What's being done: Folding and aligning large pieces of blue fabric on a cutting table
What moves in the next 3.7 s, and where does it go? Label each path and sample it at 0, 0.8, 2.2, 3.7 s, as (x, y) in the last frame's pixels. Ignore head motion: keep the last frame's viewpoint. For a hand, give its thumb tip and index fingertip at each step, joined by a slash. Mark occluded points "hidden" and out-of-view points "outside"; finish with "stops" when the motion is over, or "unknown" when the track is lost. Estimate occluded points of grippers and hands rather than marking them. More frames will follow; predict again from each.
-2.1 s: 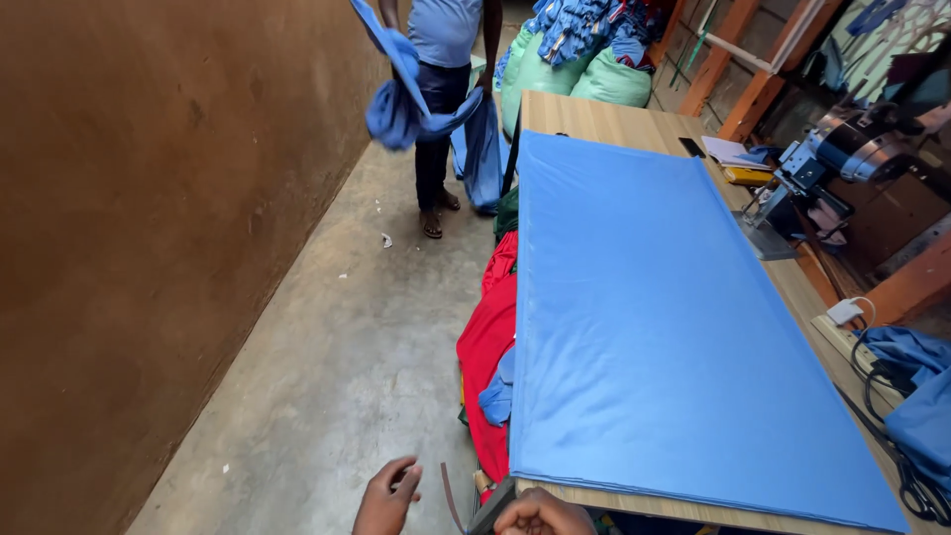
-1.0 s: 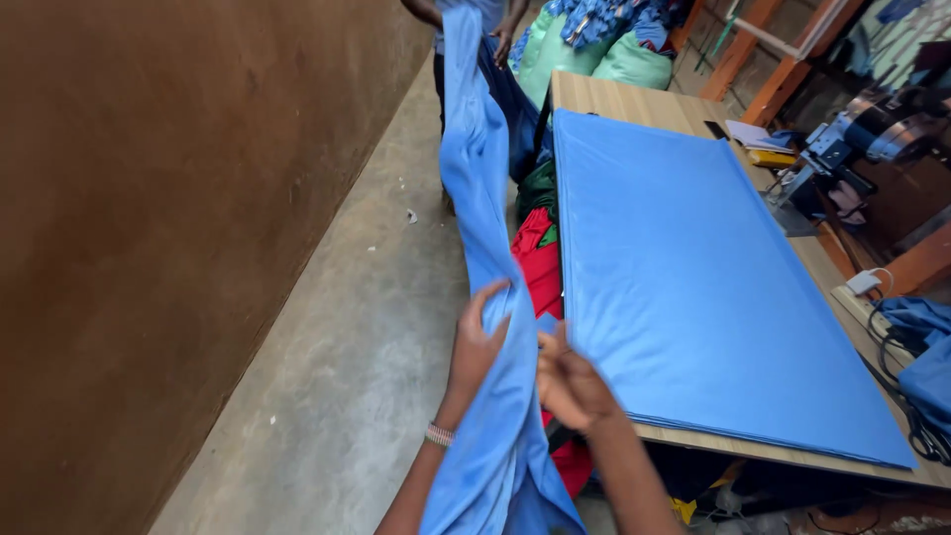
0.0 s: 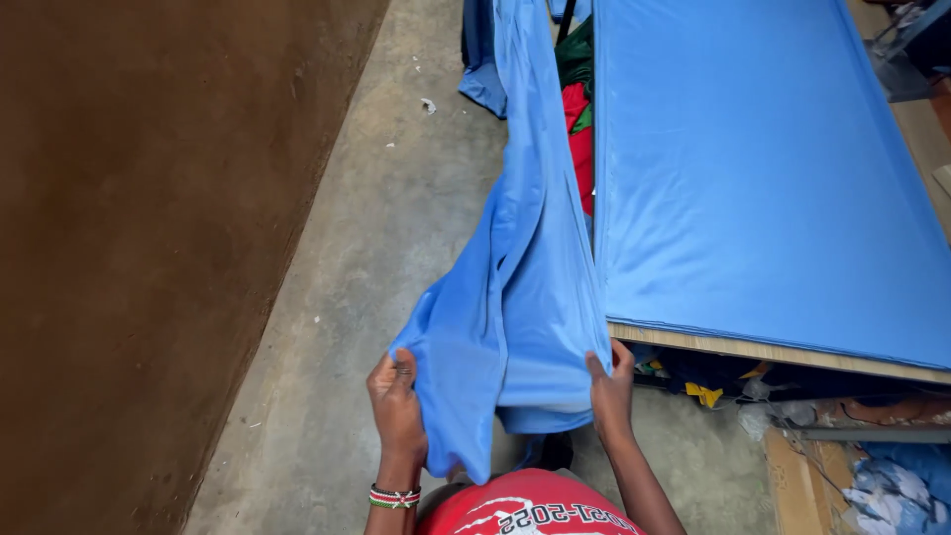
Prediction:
large blue fabric sheet: (523, 260) (529, 211) (546, 171) (543, 176)
left hand: (402, 346)/(412, 377) (488, 316)/(481, 345) (412, 260)/(404, 272) (551, 320)/(562, 323)
right hand: (592, 352)/(610, 340) (570, 383)/(550, 366) (694, 281)/(698, 299) (567, 336)/(566, 327)

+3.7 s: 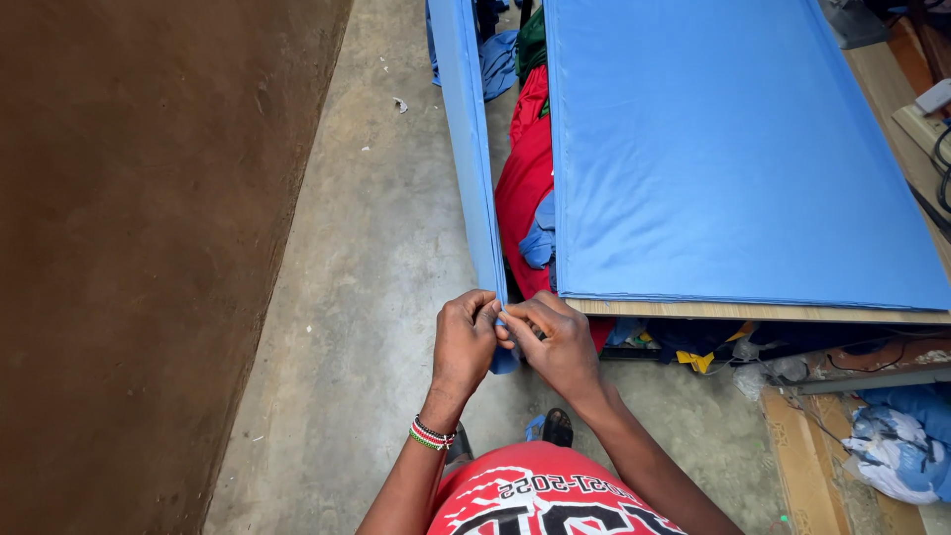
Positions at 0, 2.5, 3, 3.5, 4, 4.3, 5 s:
large blue fabric sheet: (471, 163) (346, 94) (626, 99) (737, 110) (727, 117) (702, 122) (703, 129)
left hand: (496, 303)/(508, 305) (36, 211)/(73, 238) (404, 258)/(407, 259) (531, 244)/(535, 252) (550, 249)/(548, 258) (539, 254)/(536, 264) (560, 248)/(558, 256)
right hand: (507, 317)/(505, 309) (630, 274)/(630, 284) (849, 278)/(847, 280) (929, 263)/(918, 276) (943, 258)/(930, 272) (937, 249)/(943, 264) (927, 276)/(929, 277)

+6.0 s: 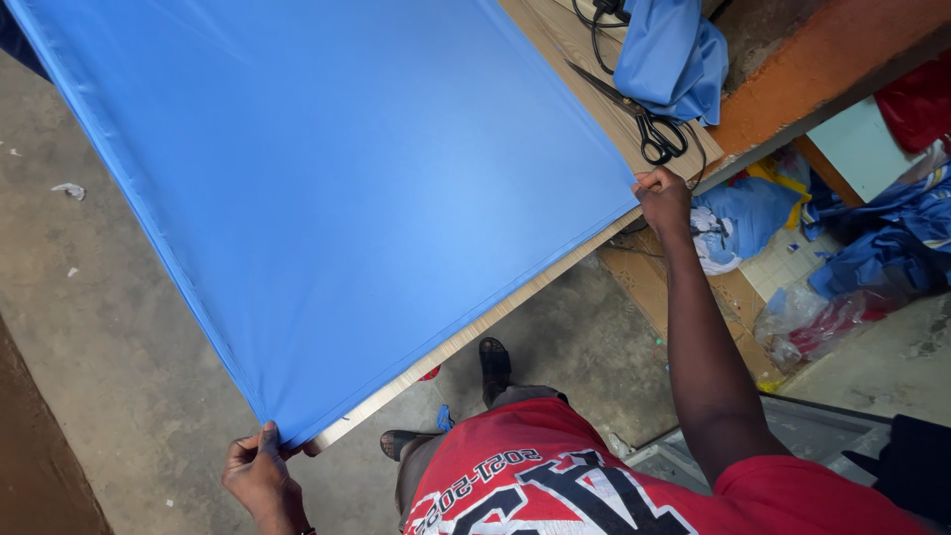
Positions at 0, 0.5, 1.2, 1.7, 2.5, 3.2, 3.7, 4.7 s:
large blue fabric sheet: (327, 178) (365, 172) (376, 172) (375, 170) (378, 196) (371, 167) (370, 193) (370, 163)

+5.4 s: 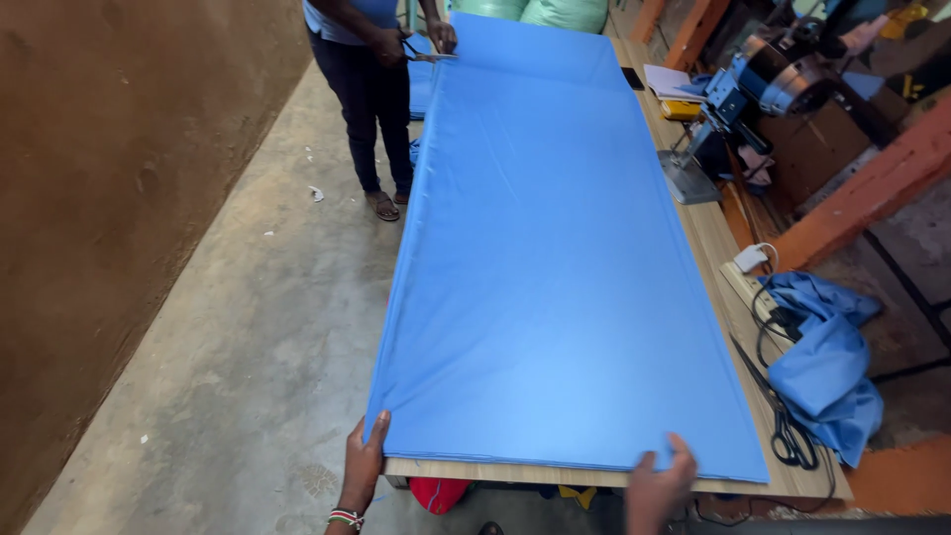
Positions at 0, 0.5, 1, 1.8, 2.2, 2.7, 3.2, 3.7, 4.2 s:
large blue fabric sheet: (550, 267) (522, 259) (499, 252) (530, 257) (562, 277) (587, 277) (584, 278) (533, 286) (491, 276)
left hand: (383, 415)/(391, 413) (380, 413)/(391, 407) (377, 412)/(382, 397) (372, 417)/(373, 402) (402, 413)/(402, 402) (382, 416)/(389, 409) (378, 415)/(386, 410) (372, 416)/(377, 399) (371, 419)/(378, 394)
right hand: (653, 454)/(666, 440) (504, 433)/(508, 416) (495, 432)/(496, 412) (495, 432)/(498, 415) (503, 439)/(509, 421) (506, 435)/(509, 417) (503, 435)/(505, 418) (496, 435)/(497, 418) (448, 492)/(485, 472)

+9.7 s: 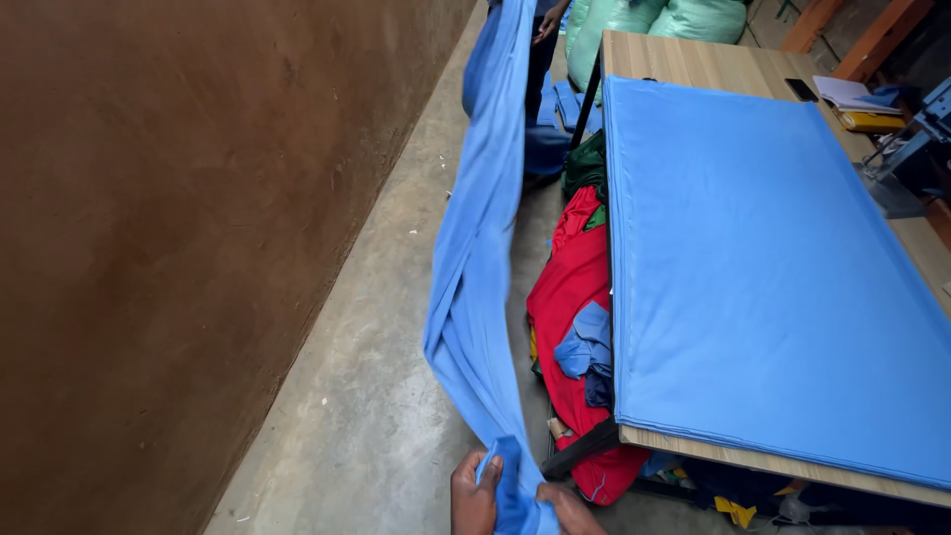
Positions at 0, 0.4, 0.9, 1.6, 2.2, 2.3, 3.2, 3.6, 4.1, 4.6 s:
large blue fabric sheet: (475, 267) (569, 315) (518, 292) (589, 269) (634, 286) (622, 284) (701, 261) (756, 259) (788, 289) (748, 302)
left hand: (497, 455)/(495, 473) (454, 391)/(459, 370) (340, 386)/(340, 361) (521, 413)/(516, 423) (579, 378)/(555, 366) (566, 377)/(552, 374) (510, 345)/(514, 354) (581, 361)/(571, 376) (573, 369)/(582, 378) (561, 374)/(568, 380)
right hand: (539, 489)/(523, 486) (549, 450)/(557, 438) (604, 487)/(596, 482) (555, 419)/(544, 408) (563, 414)/(572, 420) (566, 413)/(570, 420) (599, 371)/(605, 370) (588, 381)/(592, 378) (589, 381)/(587, 367) (587, 392)/(584, 383)

